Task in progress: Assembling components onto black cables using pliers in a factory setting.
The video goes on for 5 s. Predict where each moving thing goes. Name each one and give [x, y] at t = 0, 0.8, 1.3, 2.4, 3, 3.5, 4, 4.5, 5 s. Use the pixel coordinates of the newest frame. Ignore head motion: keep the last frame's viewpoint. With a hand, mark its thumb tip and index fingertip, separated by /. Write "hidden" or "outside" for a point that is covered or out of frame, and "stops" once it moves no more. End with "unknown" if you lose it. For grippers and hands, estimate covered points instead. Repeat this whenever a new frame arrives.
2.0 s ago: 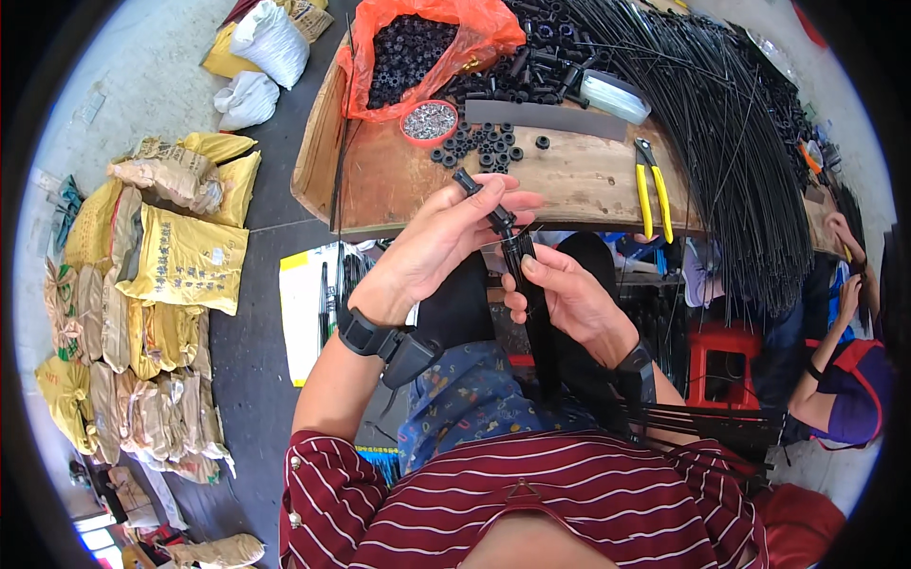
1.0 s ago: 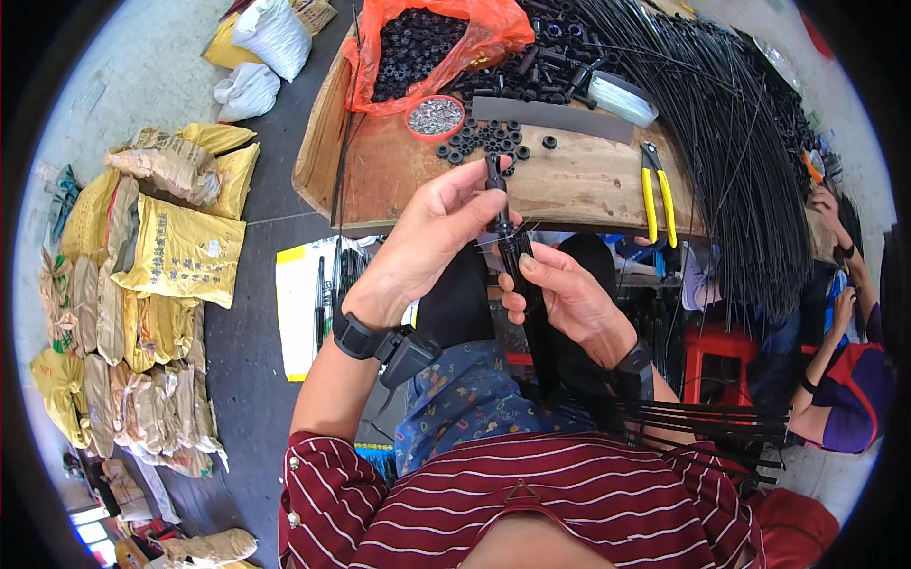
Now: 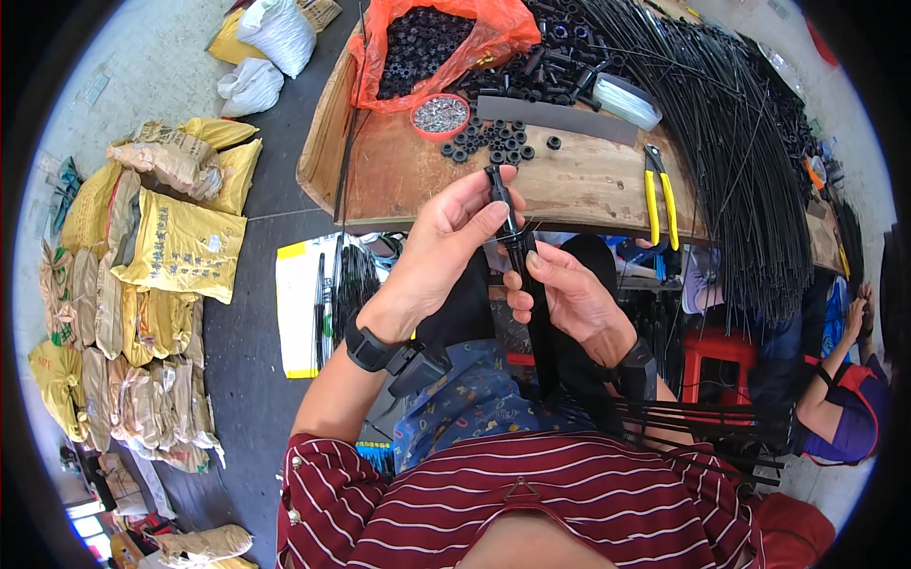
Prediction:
bundle of black umbrella ribs with plastic runner: [535, 292] [535, 291] [527, 291] [506, 248] [503, 241] [488, 232] [491, 231] [486, 229] [484, 234]
left hand: [504, 205]/[514, 176] [514, 243]/[513, 204] [513, 233]/[499, 196] [513, 185]/[517, 184] [501, 169]/[513, 166] [473, 149]/[499, 156] [480, 155]/[508, 152] [475, 149]/[499, 149] [485, 161]/[509, 164]
right hand: [535, 252]/[504, 250] [528, 251]/[504, 254] [519, 245]/[497, 254] [507, 213]/[514, 181] [503, 194]/[494, 180] [496, 189]/[486, 187] [495, 197]/[487, 198] [495, 189]/[499, 199] [490, 199]/[494, 187]

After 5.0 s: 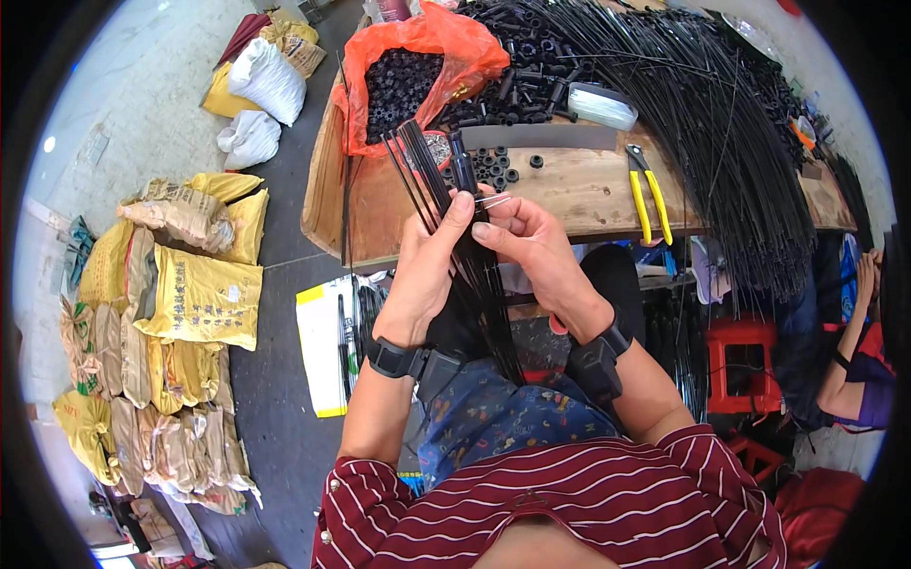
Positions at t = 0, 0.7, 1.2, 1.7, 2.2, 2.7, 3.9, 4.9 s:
bundle of black umbrella ribs with plastic runner: [477, 260] [482, 264] [481, 271] [476, 272] [486, 281] [490, 281] [499, 286] [503, 273]
left hand: [466, 193]/[491, 191] [455, 194]/[485, 197] [468, 210]/[491, 206] [460, 215]/[481, 208] [476, 206]/[504, 212] [480, 211]/[512, 220] [488, 211]/[507, 219] [499, 206]/[521, 214]
right hand: [478, 227]/[482, 215] [479, 231]/[479, 230] [482, 238]/[483, 242] [492, 257]/[476, 253] [501, 234]/[510, 239] [520, 224]/[511, 235] [524, 256]/[517, 258] [630, 175]/[644, 163]

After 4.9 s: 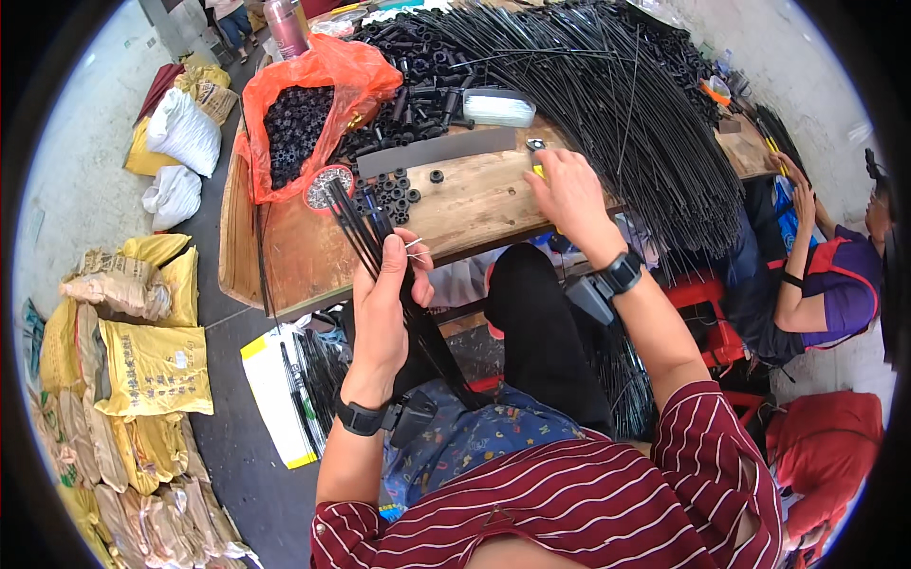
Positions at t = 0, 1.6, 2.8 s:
yellow-handled pliers: [542, 168] [501, 182] [501, 182]
left hand: [389, 236]/[415, 239] [402, 239]/[419, 239] [416, 236]/[430, 245]
right hand: [528, 174]/[541, 159] [523, 257]/[531, 152] [825, 196]/[774, 177]

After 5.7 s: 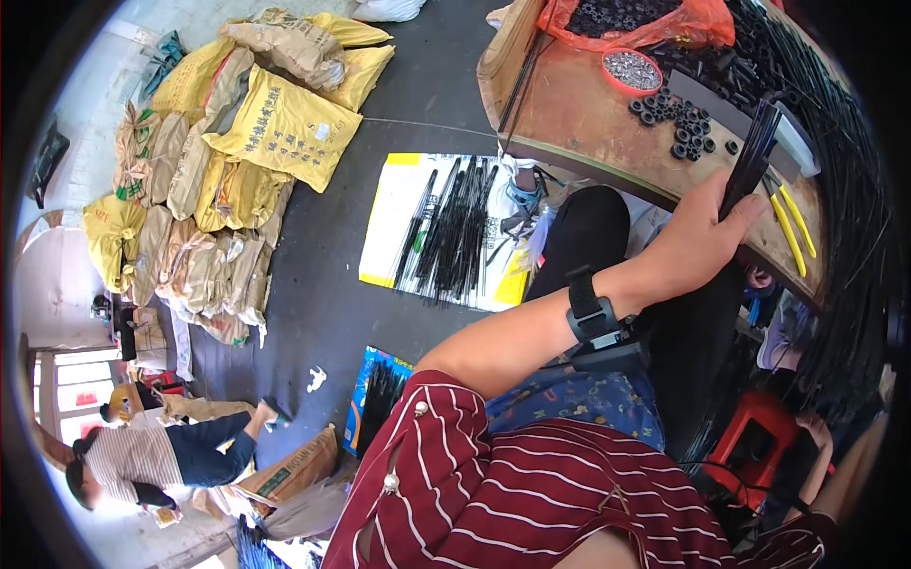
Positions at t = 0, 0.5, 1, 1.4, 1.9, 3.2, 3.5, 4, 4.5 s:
bundle of black umbrella ribs with plastic runner: [719, 228] [735, 228] [689, 243] [695, 242] [679, 235] [689, 244] [691, 246] [686, 240] [673, 231]
yellow-handled pliers: [786, 216] [786, 216] [786, 216] [783, 208] [739, 270] [742, 264] [748, 265] [745, 286] [740, 271]
left hand: [763, 206]/[759, 206] [765, 208]/[762, 205] [718, 182]/[731, 206] [721, 182]/[728, 201] [707, 169]/[714, 187] [721, 181]/[723, 196] [722, 181]/[725, 198] [718, 175]/[726, 199] [703, 162]/[710, 185]

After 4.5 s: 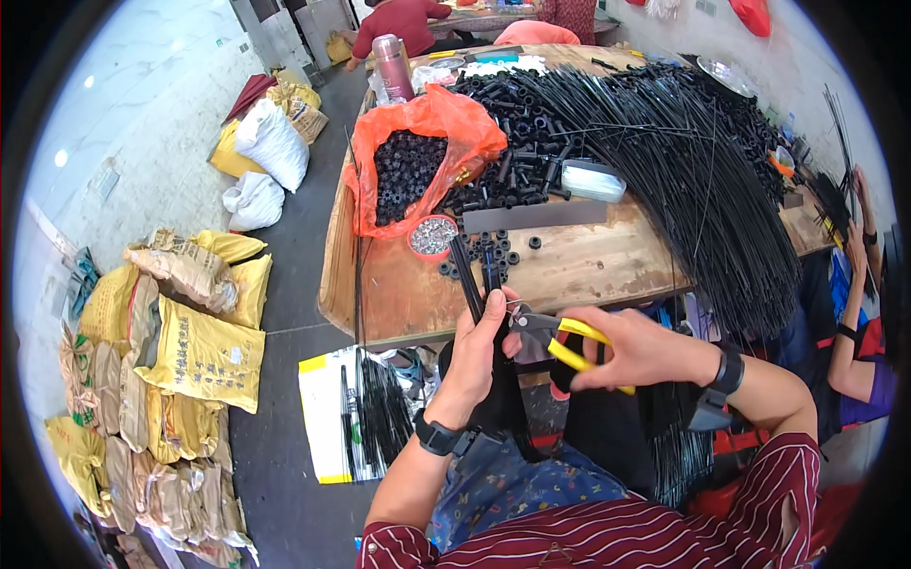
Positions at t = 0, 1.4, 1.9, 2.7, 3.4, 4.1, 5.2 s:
yellow-handled pliers: [568, 344] [572, 330] [576, 348] [573, 357] [580, 348] [577, 357] [594, 324]
left hand: [495, 290]/[516, 296] [489, 294]/[511, 301] [502, 298]/[526, 306] [501, 299]/[527, 309] [505, 302]/[530, 309] [518, 306]/[531, 310] [522, 300]/[526, 318]
right hand: [585, 366]/[570, 322] [591, 349]/[580, 310] [589, 336]/[566, 352] [579, 361]/[566, 377] [581, 356]/[592, 372] [584, 362]/[564, 360] [600, 344]/[581, 305]

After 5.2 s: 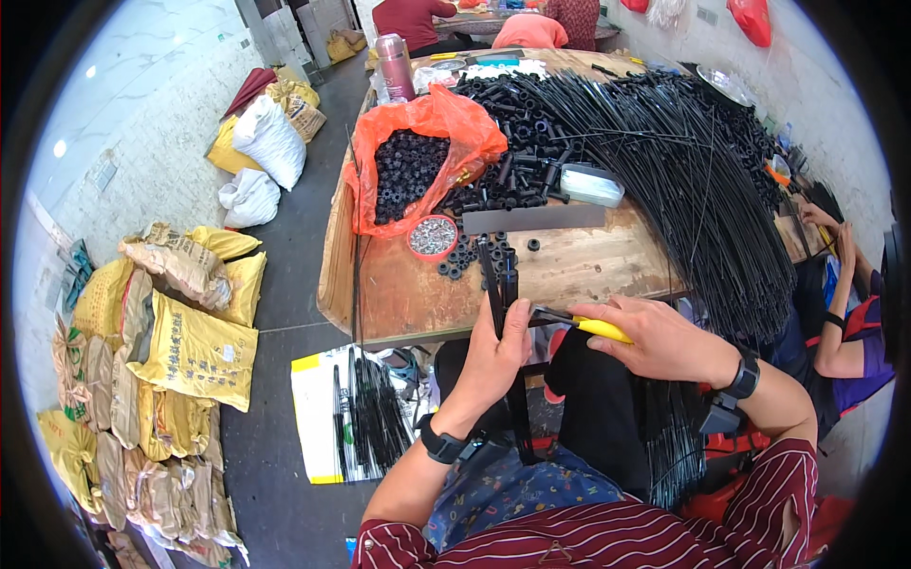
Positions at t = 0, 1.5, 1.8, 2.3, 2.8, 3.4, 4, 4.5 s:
bundle of black umbrella ribs with plastic runner: [514, 358] [489, 358] [488, 358] [490, 357] [493, 356] [500, 353] [491, 356] [450, 362]
yellow-handled pliers: [591, 326] [555, 346] [554, 314] [550, 337] [558, 338] [566, 358] [555, 364] [520, 251]
left hand: [519, 301]/[523, 319] [481, 289]/[505, 299] [476, 288]/[498, 295] [481, 286]/[501, 298] [485, 290]/[511, 302] [497, 295]/[530, 309] [485, 296]/[522, 311] [422, 295]/[449, 307]
right hand: [596, 345]/[577, 307] [580, 364]/[564, 355] [585, 343]/[580, 294] [570, 376]/[567, 332] [590, 355]/[574, 348] [587, 367]/[550, 381] [576, 368]/[540, 398] [524, 284]/[530, 269]

